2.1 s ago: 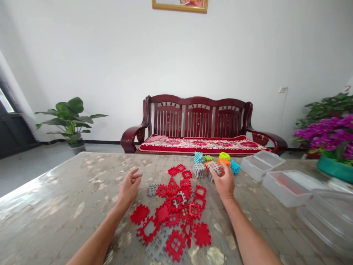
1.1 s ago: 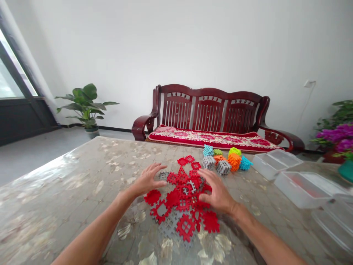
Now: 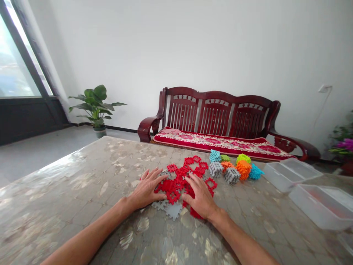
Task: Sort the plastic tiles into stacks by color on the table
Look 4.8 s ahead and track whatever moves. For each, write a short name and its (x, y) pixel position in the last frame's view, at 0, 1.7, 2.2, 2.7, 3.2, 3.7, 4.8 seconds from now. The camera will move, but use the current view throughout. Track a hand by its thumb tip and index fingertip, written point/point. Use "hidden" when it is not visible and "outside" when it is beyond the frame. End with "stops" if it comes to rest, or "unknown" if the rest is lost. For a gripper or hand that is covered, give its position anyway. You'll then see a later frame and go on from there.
solid gray tile: (174, 211) (174, 211) (174, 211) (174, 211) (174, 211) (175, 204) (206, 181)
pile of red tiles: (181, 181) (188, 179) (186, 180) (183, 180) stops
right hand: (183, 194)/(185, 177) (206, 174)/(199, 180) (206, 173)/(200, 180) (198, 179)/(196, 175) (172, 192)/(169, 181) (173, 211)/(174, 202) (206, 185)/(202, 174)

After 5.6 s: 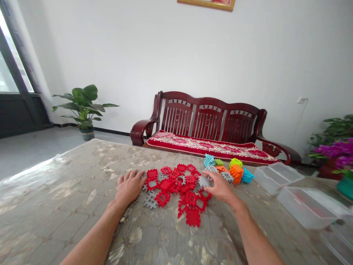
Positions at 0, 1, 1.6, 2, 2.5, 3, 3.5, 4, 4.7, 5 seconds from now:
solid gray tile: (204, 181) (210, 170) (209, 171) hidden hidden hidden hidden hidden hidden hidden
gray frame tile: (181, 180) (181, 180) (181, 180) (185, 177) (187, 178) (194, 186) (195, 185) (223, 176) (229, 175) (229, 177)
right hand: (207, 187)/(201, 172) (207, 170)/(213, 157) (206, 170)/(213, 160) (183, 184)/(180, 171) (190, 185)/(184, 168) (197, 191)/(197, 175) (195, 191)/(196, 176) (219, 176)/(221, 167) (229, 176)/(236, 169) (229, 178)/(235, 171)

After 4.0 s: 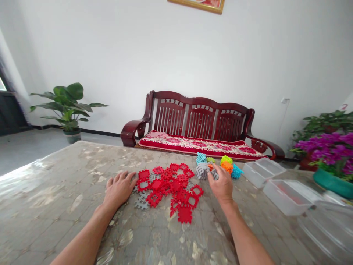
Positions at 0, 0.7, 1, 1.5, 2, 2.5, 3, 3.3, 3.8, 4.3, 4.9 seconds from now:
gray window tile: (190, 187) (190, 187) (190, 187) (190, 187) (191, 184) (189, 184) (190, 178) (187, 184) (191, 181) (187, 186) (188, 183)
right hand: (210, 173)/(211, 165) (220, 173)/(226, 166) (219, 175)/(225, 168) (219, 173)/(225, 168) (190, 187)/(191, 183) (192, 187)/(191, 180) (198, 180)/(196, 180) (195, 185)/(190, 184) (196, 182)/(194, 181) (192, 192)/(189, 179) (191, 190)/(190, 175)

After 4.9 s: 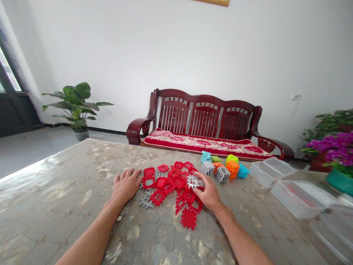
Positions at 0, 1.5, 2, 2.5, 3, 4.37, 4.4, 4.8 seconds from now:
gray window tile: (192, 181) (212, 168) (211, 164) (224, 171) (221, 172) hidden hidden hidden
right hand: (196, 189)/(195, 174) (209, 169)/(215, 161) (211, 165)/(215, 157) (224, 173)/(230, 165) (218, 172)/(219, 166) (172, 178)/(174, 164) (174, 178)/(175, 164) (187, 180)/(186, 171)

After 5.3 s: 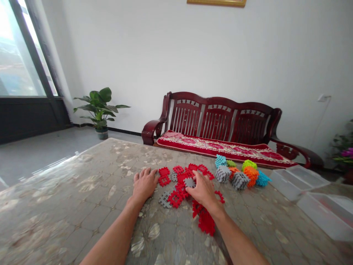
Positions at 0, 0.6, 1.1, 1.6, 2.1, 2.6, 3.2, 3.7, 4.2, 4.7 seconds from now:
solid gray tile: (189, 183) (193, 182) (194, 181) (195, 181) (227, 177) (254, 174) (251, 174) (228, 176) hidden hidden
right hand: (189, 188)/(192, 172) (191, 187)/(191, 169) (190, 185)/(190, 169) (189, 189)/(189, 168) (207, 179)/(209, 167) (241, 173)/(246, 168) (239, 178)/(246, 169) (217, 178)/(213, 172) (187, 200)/(180, 194) (185, 196)/(171, 190)

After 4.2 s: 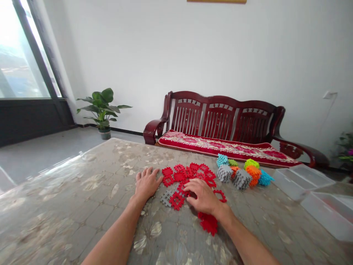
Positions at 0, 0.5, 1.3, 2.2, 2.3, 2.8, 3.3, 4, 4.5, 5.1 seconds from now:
solid gray tile: hidden hidden (187, 189) (185, 193) (185, 193) (185, 196) (185, 197) (227, 165) (226, 167) hidden
pile of red tiles: (195, 180) (196, 179) (198, 177) (204, 178) stops
right hand: (188, 198)/(182, 192) (187, 195)/(172, 189) (198, 186)/(190, 186) (194, 199)/(182, 183) (193, 198)/(181, 185) (190, 198)/(179, 187) (189, 206)/(180, 188) (233, 170)/(224, 156) (230, 174)/(222, 160) (167, 199)/(170, 187)

